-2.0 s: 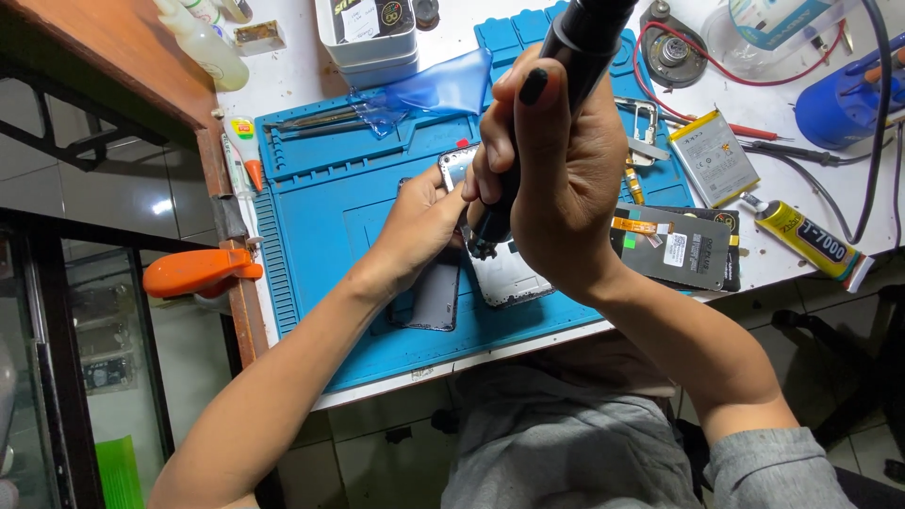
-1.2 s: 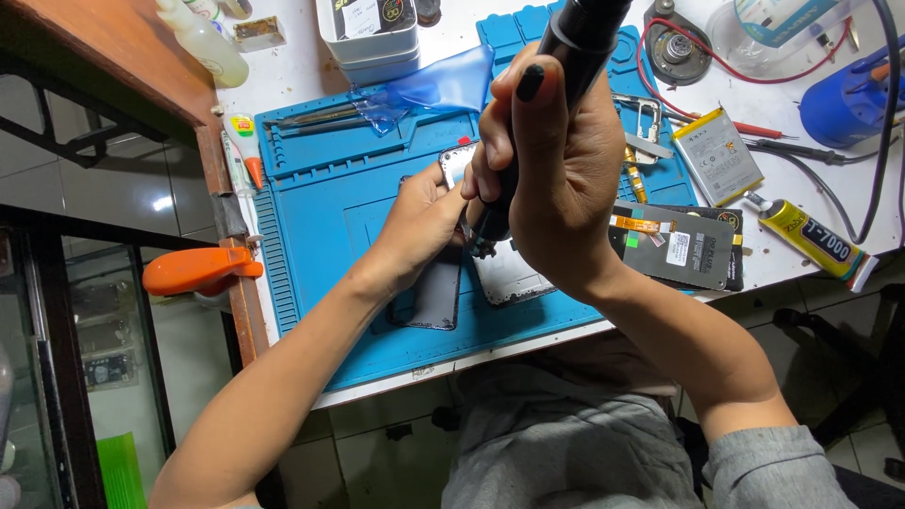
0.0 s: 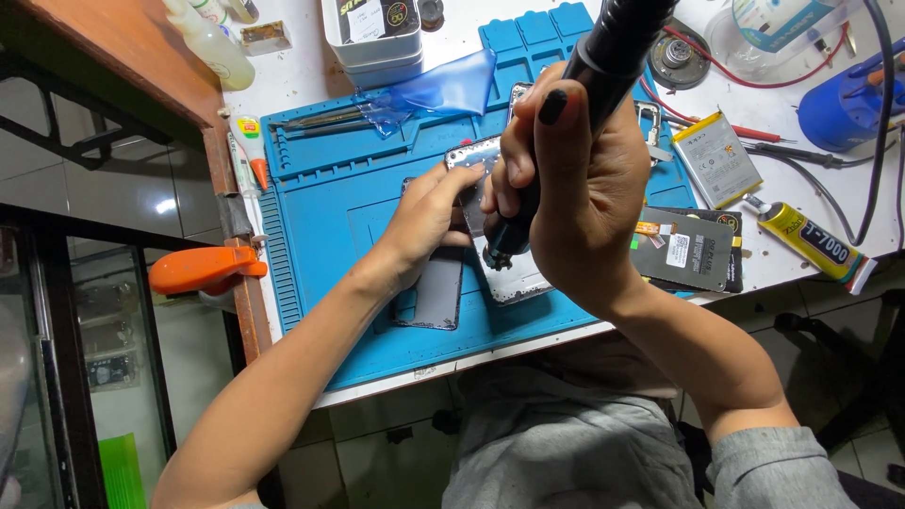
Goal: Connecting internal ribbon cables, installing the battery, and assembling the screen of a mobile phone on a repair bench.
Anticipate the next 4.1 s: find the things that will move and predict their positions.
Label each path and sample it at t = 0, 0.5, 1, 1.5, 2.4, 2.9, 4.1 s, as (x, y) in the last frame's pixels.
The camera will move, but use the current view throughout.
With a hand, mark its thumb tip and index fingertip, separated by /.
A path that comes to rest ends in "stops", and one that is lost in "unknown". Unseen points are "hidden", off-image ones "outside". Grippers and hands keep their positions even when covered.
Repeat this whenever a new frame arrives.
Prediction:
black rotary tool: (583, 99) (582, 54) (586, 31) (585, 45) (584, 86) (584, 93) (505, 98)
black and silver phone chassis: (493, 223) (513, 240) (515, 241) (513, 242) (507, 250) (505, 250) (516, 245)
left hand: (479, 165)/(482, 197) (440, 126)/(514, 171) (416, 119)/(516, 182) (414, 119)/(518, 176) (405, 116)/(513, 173) (403, 117)/(512, 162) (414, 120)/(521, 183)
right hand: (567, 105)/(525, 119) (566, 55)/(527, 69) (564, 26)/(535, 31) (564, 47)/(526, 57) (556, 93)/(523, 108) (553, 100)/(523, 118) outside/(524, 12)

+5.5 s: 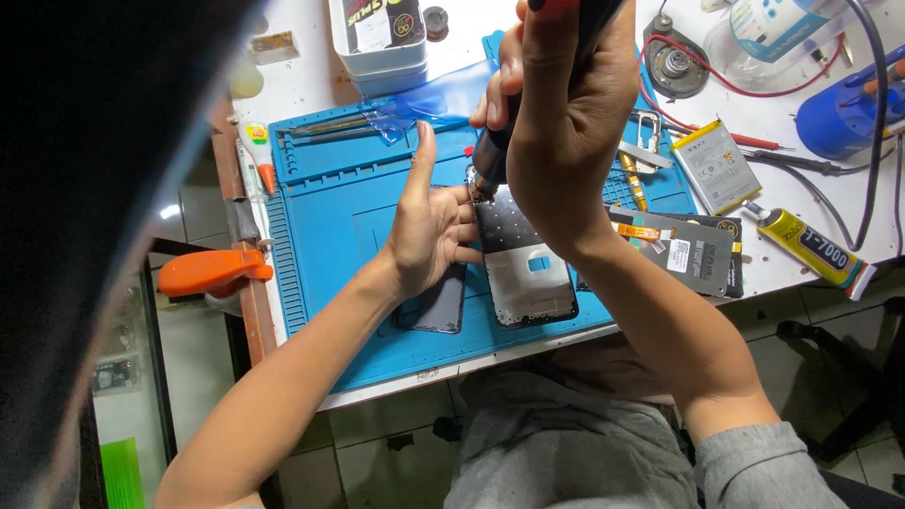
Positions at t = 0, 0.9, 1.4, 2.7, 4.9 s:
black rotary tool: (509, 120) (505, 137) (482, 109) (511, 108) hidden
black and silver phone chassis: (522, 247) (522, 246) (521, 245) (520, 242) (507, 228)
left hand: (422, 127)/(523, 199) (418, 127)/(523, 192) (424, 129)/(531, 197) (422, 127)/(529, 196) (498, 154)/(504, 180)
right hand: (546, 15)/(532, 27) (546, 22)/(529, 40) outside/(507, 30) outside/(545, 35) unknown

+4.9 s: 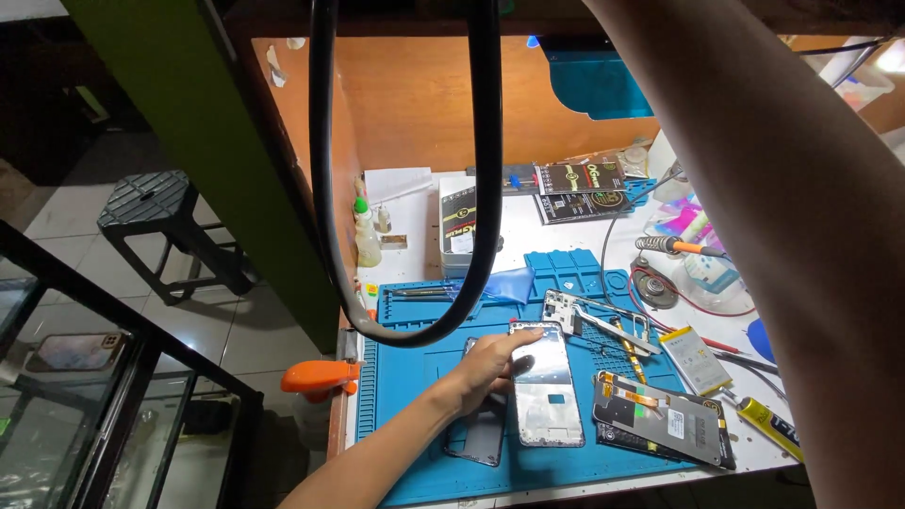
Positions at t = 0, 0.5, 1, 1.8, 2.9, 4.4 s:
black and silver phone chassis: (544, 383) (542, 395) (542, 383) (565, 376) (527, 349) (522, 343)
replacement phone screen with orange ribbon cable: (658, 417) (658, 417) (658, 417) (658, 417) (658, 417) (692, 399)
left hand: (543, 329)/(541, 350) (541, 346)/(540, 360) (534, 341)/(534, 350) (541, 353)/(557, 329) (500, 321)/(550, 335) (495, 316)/(545, 327)

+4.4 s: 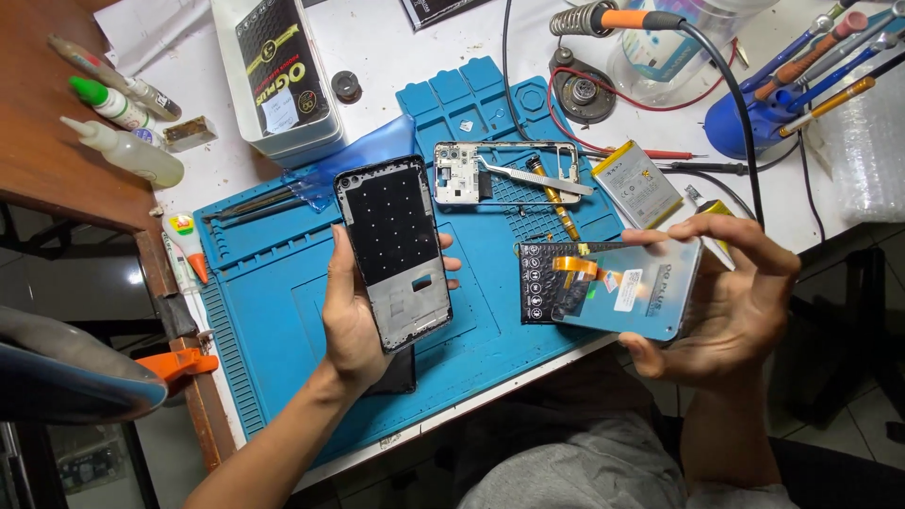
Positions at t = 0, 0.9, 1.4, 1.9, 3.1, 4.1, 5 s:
black and silver phone chassis: (394, 252) (425, 271) (427, 275) (440, 278) (430, 279) (426, 277) (383, 297)
replacement phone screen with orange ribbon cable: (625, 288) (539, 305) (513, 291) (477, 278) (451, 275) (447, 274) (402, 288)
left hand: (336, 232)/(427, 212) (388, 289)/(443, 223) (398, 301)/(443, 224) (437, 306)/(448, 237) (420, 302)/(445, 234) (425, 313)/(447, 234) (369, 345)/(418, 226)
right hand: (630, 341)/(720, 232) (519, 377)/(519, 244) (493, 346)/(500, 237) (471, 342)/(475, 224) (451, 336)/(458, 216) (448, 348)/(458, 227) (498, 351)/(532, 247)

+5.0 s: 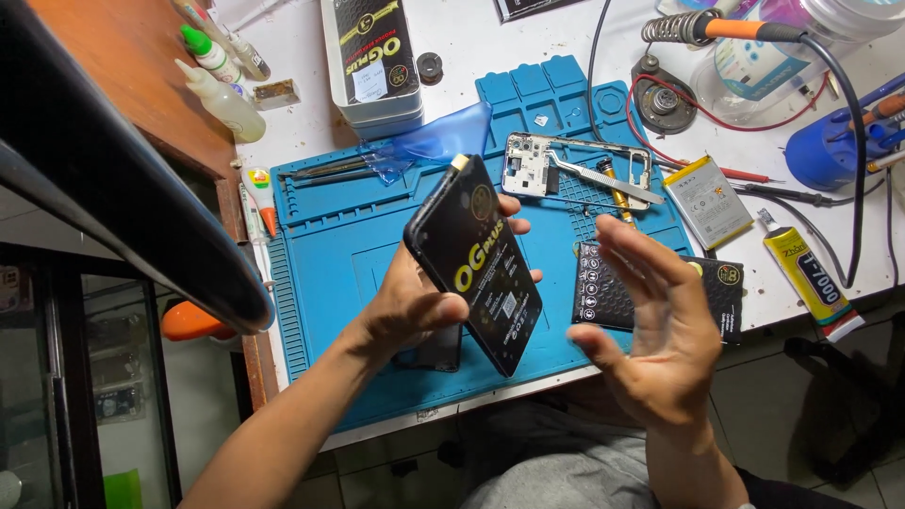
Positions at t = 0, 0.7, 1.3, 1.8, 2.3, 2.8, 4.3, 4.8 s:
black and silver phone chassis: (467, 266) hidden hidden hidden hidden hidden (513, 283) (524, 290)
replacement phone screen with orange ribbon cable: (477, 263) (447, 250) (441, 251) (439, 260) (432, 264) (437, 256) (521, 288) (528, 294)
left hand: (458, 305)/(502, 204) (414, 271)/(484, 189) (409, 273)/(482, 189) (398, 279)/(487, 197) (392, 291)/(489, 203) (387, 271)/(487, 194) (501, 250)/(493, 246) (526, 267)/(513, 258)
right hand: (566, 337)/(614, 240) (534, 332)/(514, 310) (516, 330)/(515, 316) (514, 336)/(512, 294) (526, 326)/(518, 331) (519, 332)/(522, 334) (574, 354)/(582, 350) (576, 362)/(599, 314)

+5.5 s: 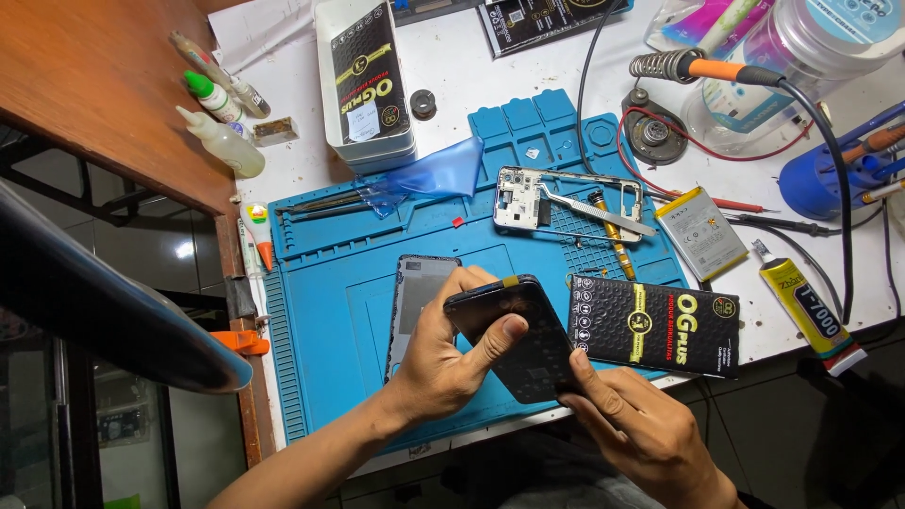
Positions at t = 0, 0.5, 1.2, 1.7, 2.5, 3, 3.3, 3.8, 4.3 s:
black and silver phone chassis: (512, 335) (540, 356) (546, 373) (548, 372) hidden hidden hidden hidden hidden
replacement phone screen with orange ribbon cable: (516, 339) (540, 367) (546, 380) (548, 378) (489, 291) (496, 300) (494, 295) (474, 264) (490, 273)
left hand: (517, 322)/(505, 313) (553, 369)/(535, 349) (554, 390)/(548, 363) (560, 397)/(554, 365) (451, 253)/(456, 264) (441, 248)/(452, 260) (437, 247)/(451, 252) (401, 231)/(430, 223) (424, 237)/(436, 237)
right hand: (566, 405)/(577, 357) (604, 372)/(625, 318) (595, 381)/(605, 359) (594, 386)/(607, 362) (663, 343)/(630, 344) (624, 338)/(622, 343) (616, 311)/(615, 308) (618, 301)/(617, 279) (569, 319)/(585, 296)

